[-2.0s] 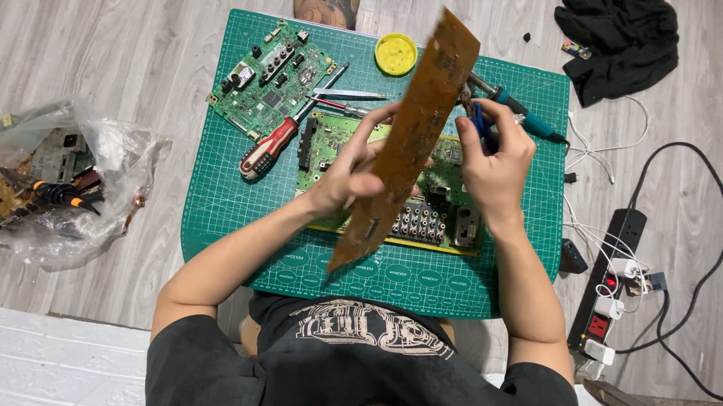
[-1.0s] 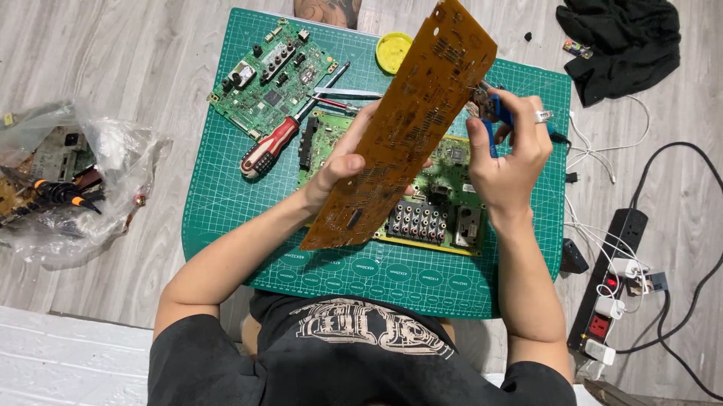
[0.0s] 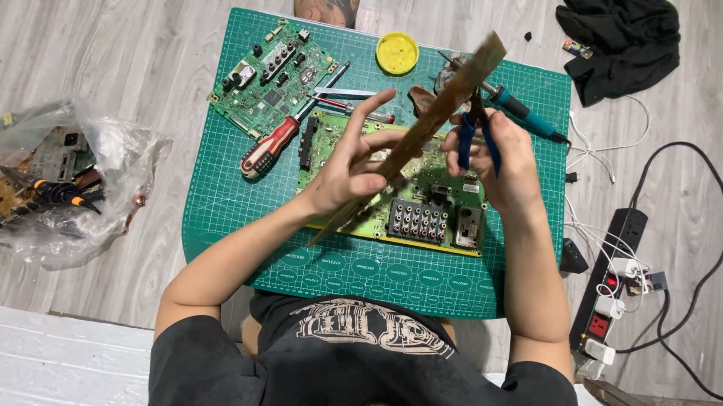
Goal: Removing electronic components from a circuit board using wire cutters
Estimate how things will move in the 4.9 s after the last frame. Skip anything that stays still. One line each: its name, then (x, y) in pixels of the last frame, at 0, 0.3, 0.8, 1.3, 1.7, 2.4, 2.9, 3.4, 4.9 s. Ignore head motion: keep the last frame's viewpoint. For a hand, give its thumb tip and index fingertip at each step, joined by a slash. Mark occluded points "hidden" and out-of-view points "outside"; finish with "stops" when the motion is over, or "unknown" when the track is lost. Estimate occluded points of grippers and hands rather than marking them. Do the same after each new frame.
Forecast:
orange-brown circuit board: (412, 141) (412, 143) (403, 129) (412, 144) (393, 128) (385, 119) (381, 115) (367, 112) (338, 103)
blue-handled wire cutters: (477, 126) (475, 115) (485, 121) (478, 119) (478, 122) (461, 140) (442, 156) (435, 170) (416, 182)
left hand: (387, 190)/(396, 92) (395, 190)/(396, 91) (366, 176)/(400, 98) (388, 199)/(403, 99) (362, 162)/(400, 103) (337, 129)/(400, 122) (339, 109)/(405, 121) (332, 94)/(402, 99) (294, 95)/(353, 67)
right hand: (502, 113)/(458, 116) (478, 115)/(464, 108) (462, 120)/(487, 93) (454, 120)/(482, 98) (498, 110)/(465, 116) (431, 138)/(460, 103) (421, 158)/(439, 125) (416, 174)/(428, 141) (404, 185)/(414, 157)

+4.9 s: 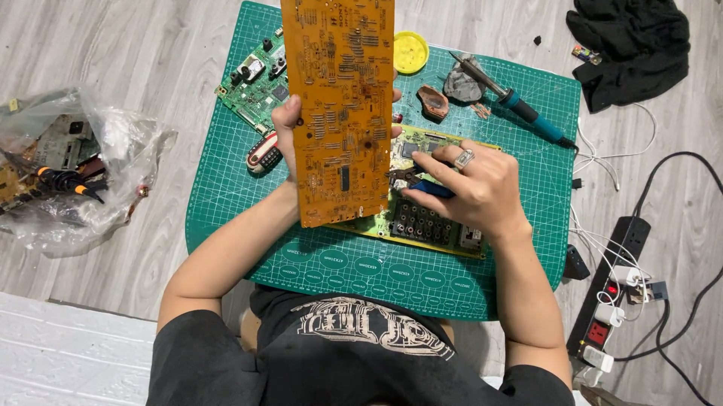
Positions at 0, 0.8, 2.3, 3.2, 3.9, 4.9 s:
orange-brown circuit board: (341, 101) (329, 100) (327, 95) (323, 97) (327, 101) (329, 96)
left hand: (299, 93)/(357, 66) (290, 91)/(349, 59) (290, 97)/(348, 58) (288, 89)/(346, 48) (291, 103)/(338, 54) (293, 100)/(349, 54)
right hand: (407, 184)/(417, 157) (402, 191)/(402, 161) (399, 183)/(410, 152) (399, 193)/(405, 161) (394, 174)/(407, 153) (400, 182)/(409, 153)

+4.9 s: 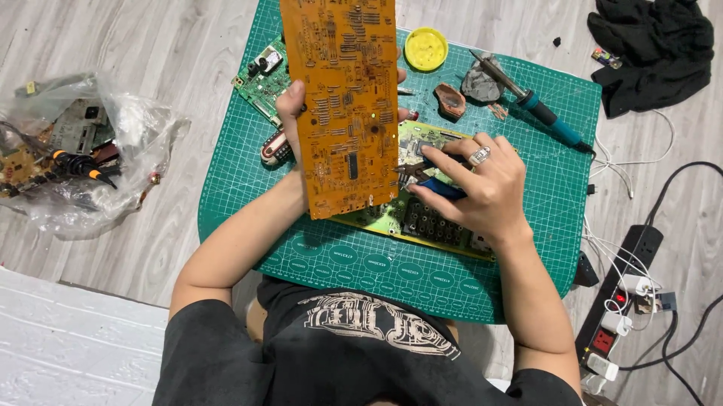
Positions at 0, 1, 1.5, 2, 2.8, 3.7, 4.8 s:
left hand: (309, 93)/(366, 48) (300, 88)/(359, 34) (305, 88)/(361, 34) (315, 94)/(361, 39) (310, 91)/(367, 37) (299, 84)/(350, 34) (305, 88)/(356, 32)
right hand: (412, 180)/(422, 151) (411, 189)/(412, 168) (417, 180)/(415, 144) (418, 181)/(413, 146) (414, 193)/(400, 174) (406, 184)/(412, 152) (404, 183)/(409, 150)

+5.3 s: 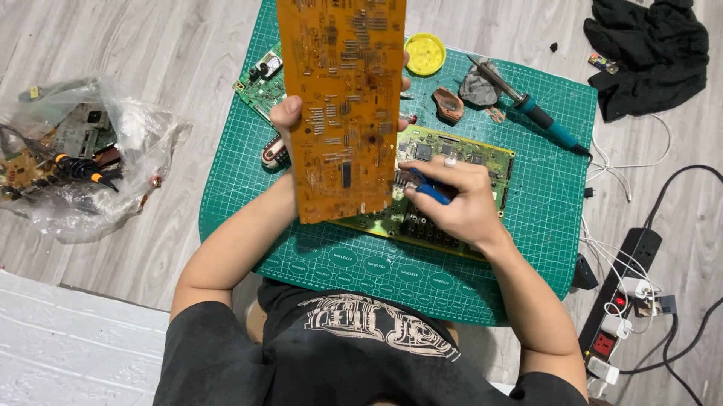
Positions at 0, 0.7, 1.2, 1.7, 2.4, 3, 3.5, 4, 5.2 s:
blue-handled wire cutters: (425, 185) (423, 181) (427, 181) (413, 190) (424, 191) (405, 190) (409, 194) (419, 198) (420, 196)
left hand: (307, 98)/(359, 43) (313, 100)/(367, 42) (302, 97)/(360, 48) (293, 94)/(350, 45) (293, 93)/(352, 44) (300, 104)/(352, 45) (295, 94)/(349, 34) stops
right hand: (409, 192)/(404, 170) (407, 179)/(413, 147) (416, 187)/(419, 153) (403, 193)/(404, 154) (409, 188)/(411, 160) (400, 192)/(395, 156) (407, 196)/(403, 161) (402, 193)/(409, 169) (412, 198)/(410, 161)

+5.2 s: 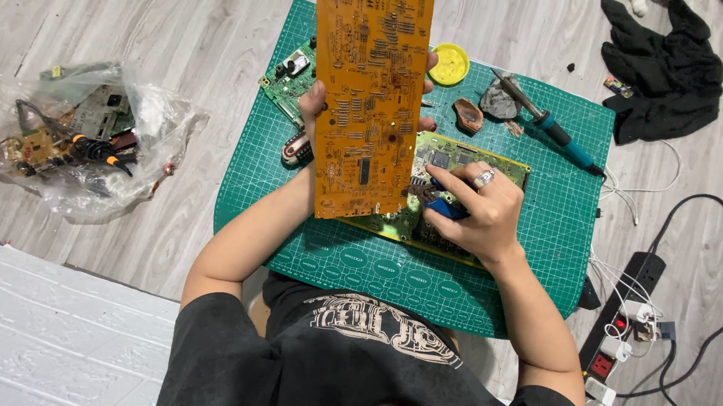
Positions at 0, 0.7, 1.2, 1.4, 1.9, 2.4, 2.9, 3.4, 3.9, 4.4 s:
orange-brown circuit board: (371, 96) (377, 100) (378, 101) (357, 95) (373, 100) (387, 107) stops
blue-handled wire cutters: (437, 201) (445, 198) (467, 197) (491, 167) (517, 143) (522, 147) (519, 164) stops
left hand: (325, 91)/(392, 45) (333, 94)/(401, 50) (332, 90)/(400, 47) (332, 88)/(395, 47) (340, 91)/(396, 42) (376, 90)/(409, 64) (382, 88)/(409, 70) stops
right hand: (429, 203)/(431, 166) (422, 204)/(426, 169) (419, 205)/(430, 171) (457, 167)/(472, 139) (492, 152)/(520, 129) (490, 158)/(504, 131) (487, 198)/(472, 171) (490, 188)/(479, 160) (497, 182)/(492, 159) (489, 190)/(494, 161)

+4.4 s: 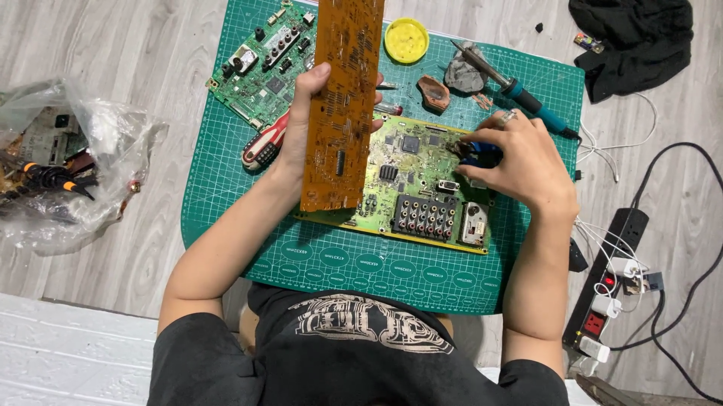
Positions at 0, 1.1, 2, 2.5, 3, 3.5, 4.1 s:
orange-brown circuit board: (343, 96) (345, 85) (347, 91) (346, 88) (351, 100) (347, 104) (360, 112)
blue-handled wire cutters: (477, 151) (486, 168) stops
left hand: (328, 78)/(366, 56) (327, 63)/(368, 71) (329, 67)/(370, 76) (329, 68)/(371, 77) (332, 71)/(374, 82) (326, 69)/(371, 79) (345, 74)/(385, 81)
right hand: (462, 170)/(466, 140) (436, 158)/(435, 156) (442, 133)/(444, 133) (503, 122)/(503, 124) (505, 97)/(507, 97) (450, 131)/(459, 136) (453, 133)/(454, 122)

